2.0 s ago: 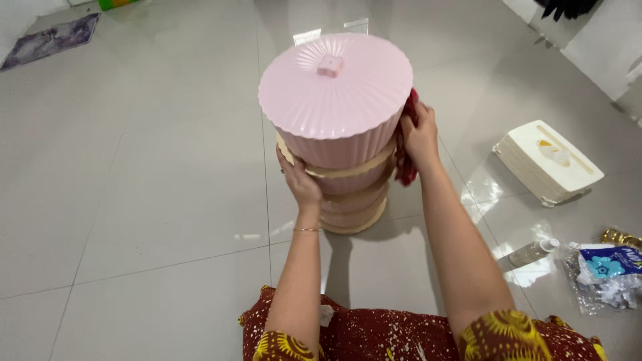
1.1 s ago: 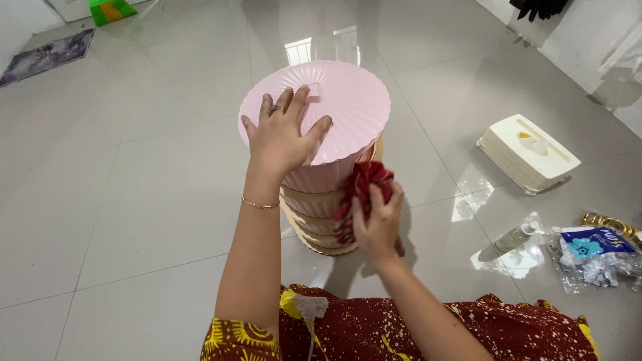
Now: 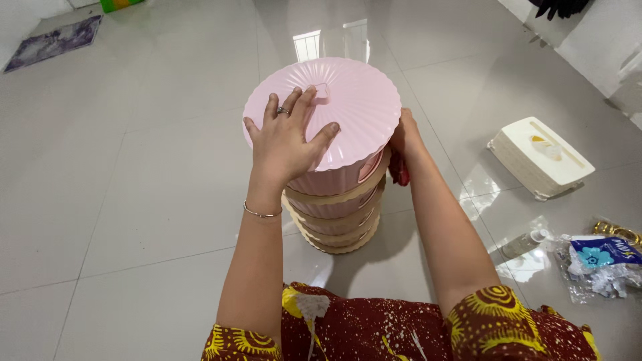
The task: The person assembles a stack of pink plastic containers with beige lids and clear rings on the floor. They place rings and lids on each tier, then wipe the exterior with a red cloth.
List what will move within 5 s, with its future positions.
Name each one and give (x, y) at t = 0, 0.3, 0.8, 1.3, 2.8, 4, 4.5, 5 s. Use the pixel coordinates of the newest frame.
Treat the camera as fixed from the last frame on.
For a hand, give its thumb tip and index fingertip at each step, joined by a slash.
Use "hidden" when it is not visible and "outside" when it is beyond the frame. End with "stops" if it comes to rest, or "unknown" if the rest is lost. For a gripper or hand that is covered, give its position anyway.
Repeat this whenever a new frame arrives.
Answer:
stack of pink lidded containers: (327, 155) (319, 163) (298, 168) (302, 164) (304, 154) (306, 154) (297, 149) (295, 140)
red cloth: (399, 168) (387, 178) (352, 197) (372, 171) (367, 193) (356, 218) (363, 179) (344, 232)
left hand: (337, 130)/(311, 90) (307, 144)/(299, 102) (295, 139)/(265, 109) (300, 137)/(271, 111) (301, 139)/(271, 111) (270, 114)/(247, 76) (300, 126)/(267, 92) (300, 124)/(267, 91)
right hand: (380, 108)/(376, 116) (380, 155)/(386, 136) (353, 195)/(357, 181) (356, 119)/(354, 111) (359, 150)/(362, 138) (354, 209)/(365, 193) (344, 146)/(343, 134) (340, 236)/(351, 219)

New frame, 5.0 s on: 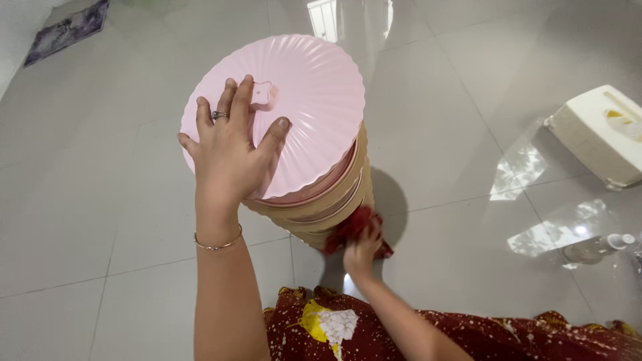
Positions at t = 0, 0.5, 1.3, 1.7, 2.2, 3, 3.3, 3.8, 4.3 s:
stack of pink lidded containers: (286, 142) (284, 146) (301, 166) (301, 170) (307, 170) (313, 170) (318, 167) stops
red cloth: (356, 231) (377, 203) (319, 79) (337, 121) (326, 99) (338, 72) (321, 173) (306, 153) (350, 70)
left hand: (289, 124)/(250, 82) (287, 124)/(246, 84) (258, 111)/(256, 91) (260, 108)/(256, 85) (190, 91)/(237, 91) (162, 110)/(237, 91) (167, 105)/(242, 91) (161, 111)/(236, 93) (239, 118)/(229, 97)
right hand: (352, 236)/(363, 216) (373, 197)/(377, 179) (300, 114)/(299, 96) (290, 174)/(288, 157) (312, 138)/(312, 122) (321, 80)/(322, 64) (253, 202)/(253, 189) (237, 194)/(239, 180) (299, 54)/(300, 39)

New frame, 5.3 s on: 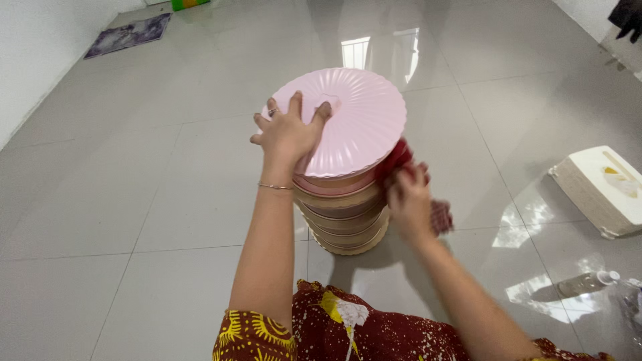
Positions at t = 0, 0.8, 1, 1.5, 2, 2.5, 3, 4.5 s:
stack of pink lidded containers: (339, 160) (345, 159) (335, 155) (357, 154) (363, 156) (368, 155) (373, 157) (370, 137)
red cloth: (409, 178) (430, 197) (432, 224) (428, 189) (362, 250) (361, 254) (453, 153) (421, 187)
left hand: (330, 106)/(298, 93) (273, 99)/(245, 78) (259, 159)/(251, 148) (319, 170)/(297, 163) (323, 176)/(299, 163) (336, 182)/(296, 150) (341, 178)/(311, 157) (360, 184)/(332, 164)
right hand: (391, 184)/(389, 178) (427, 182)/(439, 164) (427, 195)/(429, 191) (418, 152)/(425, 133) (330, 233)/(349, 191) (364, 220)/(359, 215) (447, 146)/(460, 126) (389, 205)/(401, 185)

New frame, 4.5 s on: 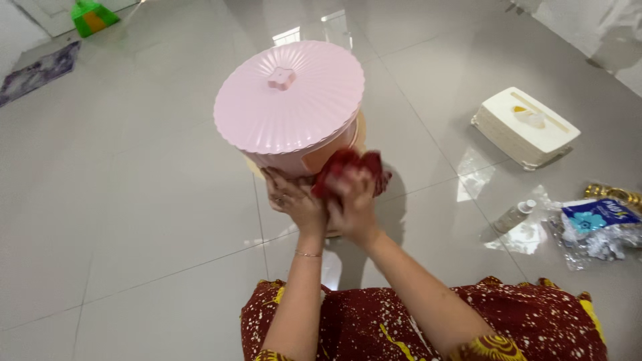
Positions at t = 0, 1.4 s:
stack of pink lidded containers: (299, 132) (291, 146)
red cloth: (351, 172) (398, 240)
small clear spray bottle: (514, 217) (383, 165)
left hand: (302, 181)/(268, 168) (266, 176)/(224, 164)
right hand: (334, 194)/(338, 173) (377, 146)/(365, 141)

